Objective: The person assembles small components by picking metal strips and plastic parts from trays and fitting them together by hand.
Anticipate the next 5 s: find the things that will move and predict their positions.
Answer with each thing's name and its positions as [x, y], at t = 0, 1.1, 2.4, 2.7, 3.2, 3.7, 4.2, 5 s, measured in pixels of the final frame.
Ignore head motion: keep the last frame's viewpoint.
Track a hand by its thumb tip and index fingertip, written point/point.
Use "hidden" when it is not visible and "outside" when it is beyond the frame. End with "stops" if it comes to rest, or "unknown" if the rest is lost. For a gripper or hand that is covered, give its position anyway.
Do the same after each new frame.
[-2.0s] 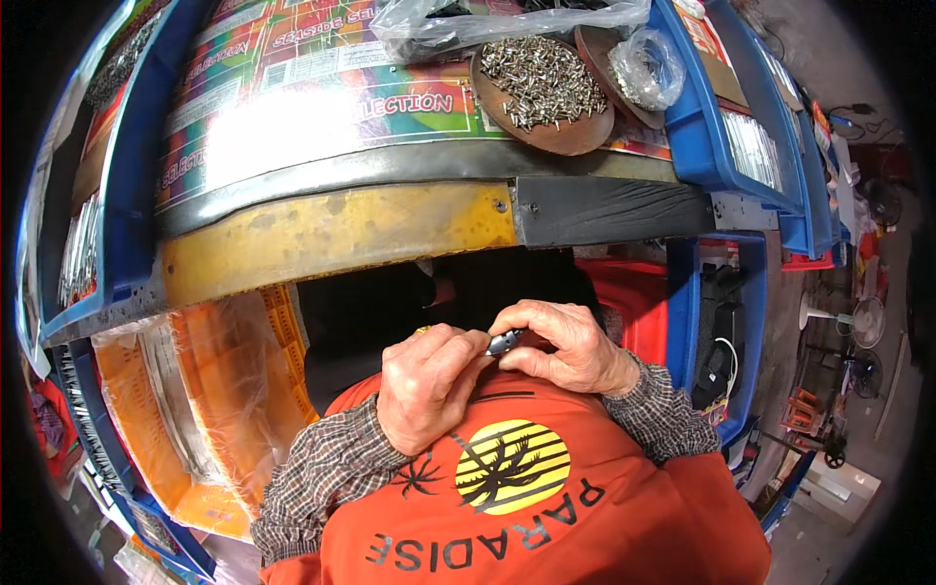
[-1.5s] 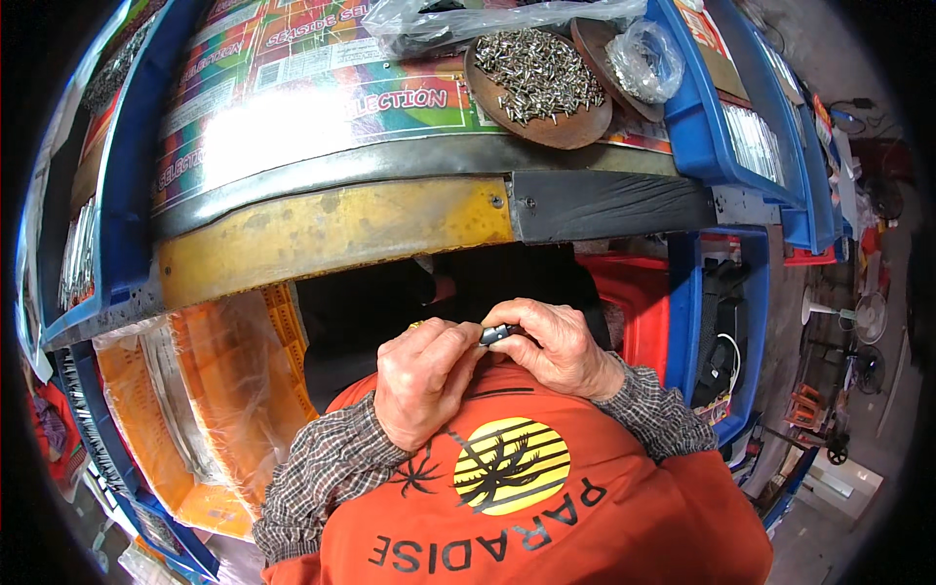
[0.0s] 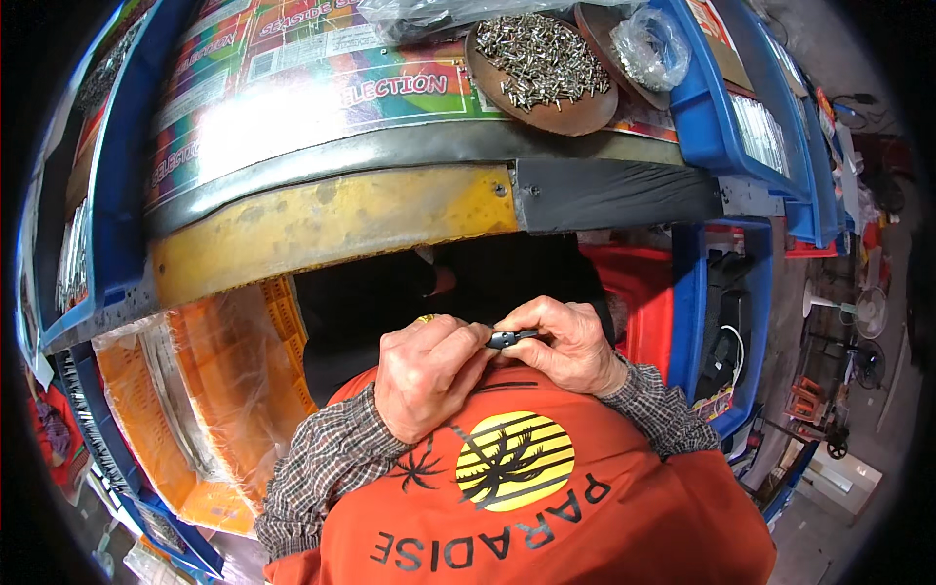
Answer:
metal drawing compass with black head: [494, 341] [453, 269] [485, 314] [486, 315] [481, 309] [490, 301] [492, 269] [442, 266]
left hand: [479, 350]/[480, 332] [440, 283]/[440, 266] [468, 316]/[465, 296] [470, 318]/[469, 298] [459, 319]/[468, 297] [460, 308]/[472, 288] [465, 287]/[470, 261] [431, 286]/[434, 264]
right hand: [502, 344]/[503, 325] [555, 154]/[565, 105] [502, 291]/[516, 277] [501, 293]/[512, 278] [500, 310]/[502, 288] [497, 303]/[504, 281] [543, 187]/[546, 168] [537, 140]/[537, 118]

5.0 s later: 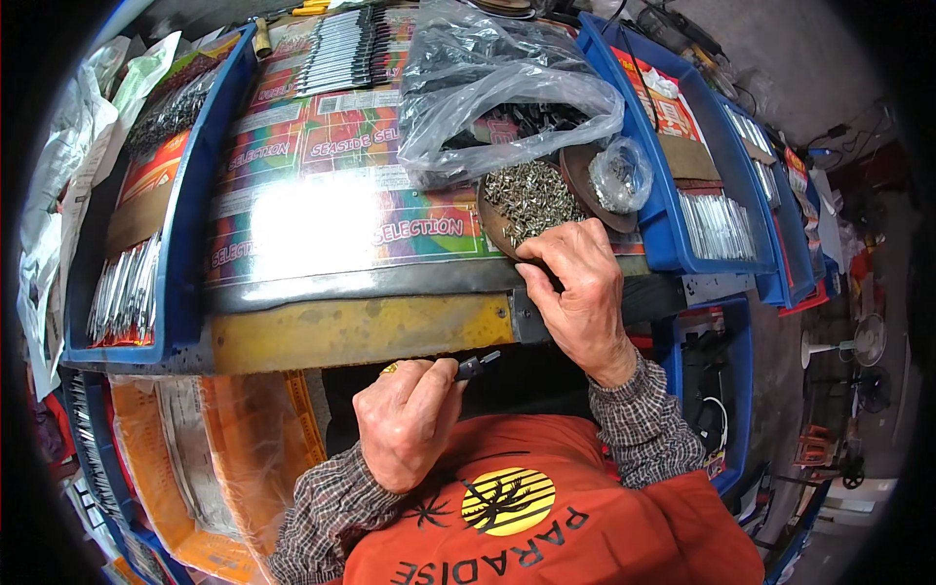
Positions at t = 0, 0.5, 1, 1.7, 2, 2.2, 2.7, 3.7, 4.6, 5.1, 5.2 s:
metal drawing compass with black head: [462, 370] [467, 379] [478, 393] [481, 378] [406, 280] [338, 178] [337, 98] stops
left hand: [448, 382]/[452, 366] [453, 391]/[454, 378] [470, 400]/[465, 388] [460, 385]/[461, 373] [394, 291]/[389, 271] [328, 197]/[322, 180] [325, 115]/[330, 103] [311, 195]/[324, 185] [162, 244]/[177, 219] [146, 247]/[145, 242] [145, 248]/[145, 242]
right hand: [530, 267]/[530, 252] [534, 291]/[540, 284] [494, 387]/[502, 378] [506, 370]/[505, 360] [533, 314]/[539, 302] [521, 312]/[529, 300] [514, 324]/[518, 305] [531, 308]/[527, 297] [532, 299]/[530, 291] [544, 318]/[547, 308] [579, 311]/[584, 302]

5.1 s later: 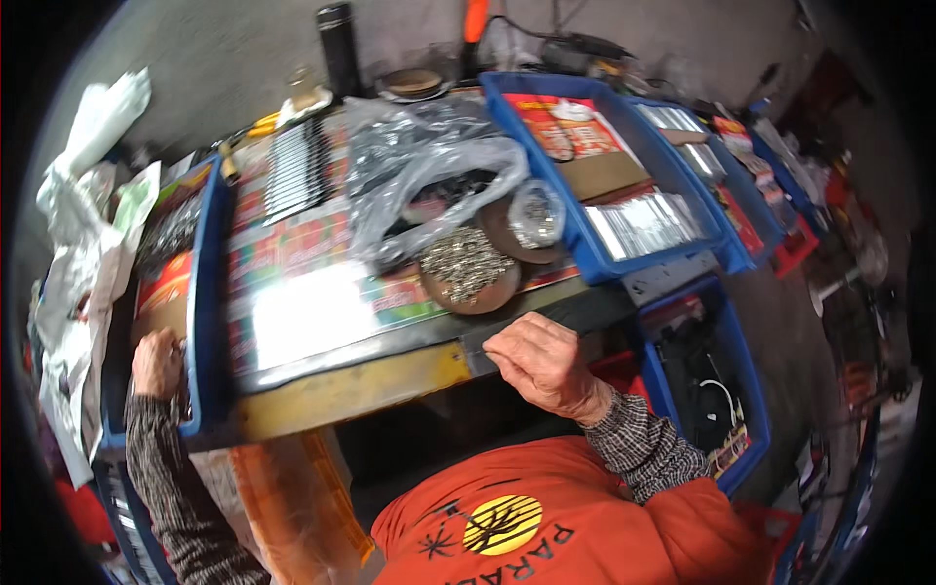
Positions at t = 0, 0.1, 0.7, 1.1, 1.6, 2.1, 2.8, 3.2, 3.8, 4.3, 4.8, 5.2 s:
pointed silver metal compass leg: hidden hidden [174, 350] [166, 351] [136, 351] [376, 394] [449, 428] [458, 422] [456, 422] [457, 420] [459, 466] [456, 406]
flat silver metal compass leg: hidden hidden hidden hidden [628, 208] [585, 313] [468, 420] [465, 416] [463, 417] [463, 416] [464, 468] [461, 407]
left hand: [171, 349]/[169, 346] [170, 350]/[169, 345] [166, 359]/[164, 338] [154, 358]/[149, 345] [132, 346]/[118, 322] [366, 380]/[368, 368] [451, 418]/[446, 407] [463, 418]/[454, 414] [455, 421]/[454, 413] [455, 421]/[453, 411] [467, 452]/[468, 451] [466, 410]/[456, 396]
right hand: [500, 352]/[497, 343] [527, 339]/[525, 330] [635, 209]/[630, 204] [623, 211]/[616, 204] [627, 222]/[631, 213] [571, 309]/[584, 304] [457, 435]/[442, 389] [452, 443]/[438, 392] [453, 441]/[435, 391] [453, 440]/[434, 388] [471, 444]/[461, 435] [469, 399]/[464, 387]

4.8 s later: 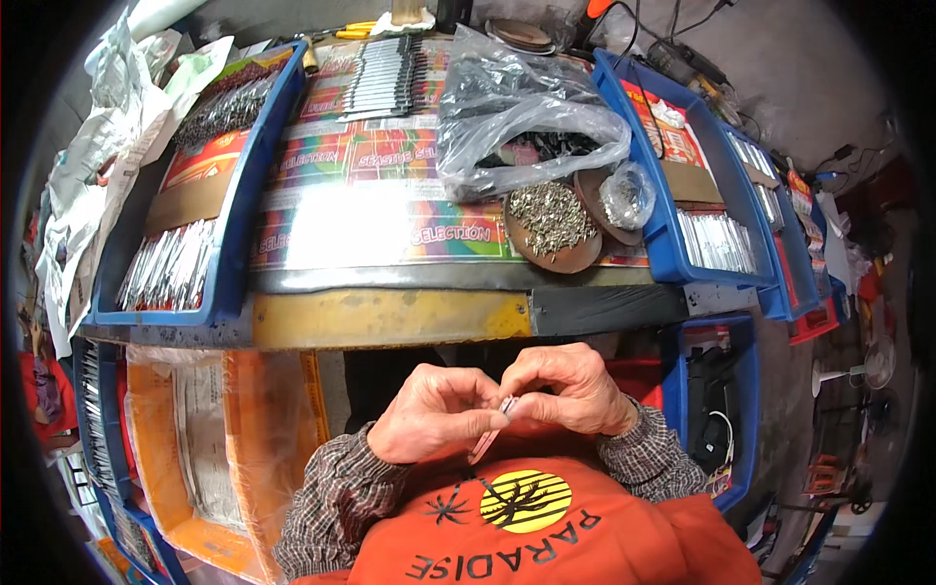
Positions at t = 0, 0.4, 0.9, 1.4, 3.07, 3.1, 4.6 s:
pointed silver metal compass leg: [490, 427] [505, 361] [483, 349] [471, 339] [495, 389] [494, 390] [499, 414]
flat silver metal compass leg: [494, 430] [509, 363] [486, 352] [474, 342] [497, 392] [496, 393] hidden
black plastic compass head: hidden hidden hidden hidden [531, 370] [530, 371] [511, 411]
left hand: [503, 414]/[502, 412] [513, 368]/[508, 351] [482, 356]/[482, 342] [470, 347]/[468, 332] [499, 393]/[506, 377] [499, 394]/[506, 377] [491, 424]/[495, 409]
right hand: [510, 405]/[502, 393] [521, 357]/[519, 343] [553, 225]/[555, 220] [547, 155]/[550, 145] [555, 354]/[537, 349] [553, 357]/[535, 352] [509, 415]/[507, 405]

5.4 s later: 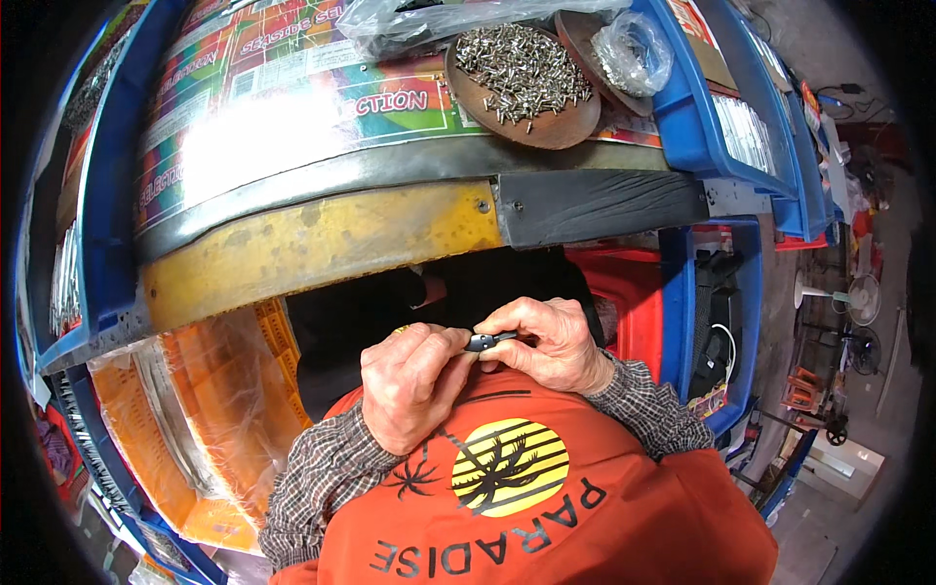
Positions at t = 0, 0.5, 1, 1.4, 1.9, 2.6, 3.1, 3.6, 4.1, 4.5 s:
pointed silver metal compass leg: [467, 347] [467, 341] [467, 340] [470, 321] [429, 289] [439, 298] [448, 312] hidden hidden hidden
black plastic compass head: [483, 342] [482, 338] [480, 337] [487, 316] [446, 282] [455, 290] [464, 306] [471, 318] [464, 314] [462, 304]
left hand: [461, 356]/[460, 341] [464, 350]/[463, 335] [462, 349]/[464, 333] [459, 331]/[463, 312] [428, 300]/[423, 283] [433, 307]/[429, 290] [445, 323]/[438, 309] [458, 331]/[455, 313] [447, 329]/[450, 309] [442, 323]/[453, 305]
right hand: [484, 349]/[481, 332] [484, 343]/[481, 325] [483, 343]/[475, 326] [498, 323]/[498, 286] [540, 171]/[549, 129] [532, 149]/[540, 138] [503, 272]/[516, 262] [481, 308]/[490, 294] [479, 313]/[480, 301] [482, 314]/[478, 306]

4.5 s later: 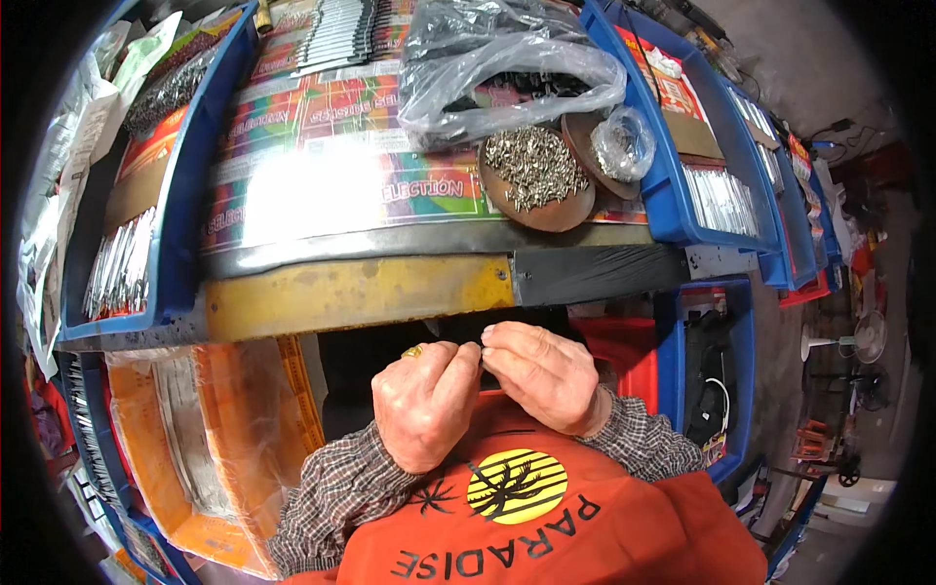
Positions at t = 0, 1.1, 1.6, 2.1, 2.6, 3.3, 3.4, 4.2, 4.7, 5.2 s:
black plastic compass head: [481, 352] [497, 349] [502, 343] [499, 325] [488, 328] [473, 333] [473, 334] [485, 346] stops
left hand: [463, 368]/[474, 352] [470, 372]/[479, 342] [473, 362]/[482, 344] [471, 341]/[480, 320] unknown
right hand: [497, 362]/[494, 352] [491, 357]/[484, 343] [496, 346]/[489, 344] [526, 285]/[531, 265] [533, 241]/[538, 212] [538, 240]/[544, 225] [538, 240]/[545, 227] [504, 342]/[513, 332] [503, 352]/[509, 337] [500, 349]/[505, 336]

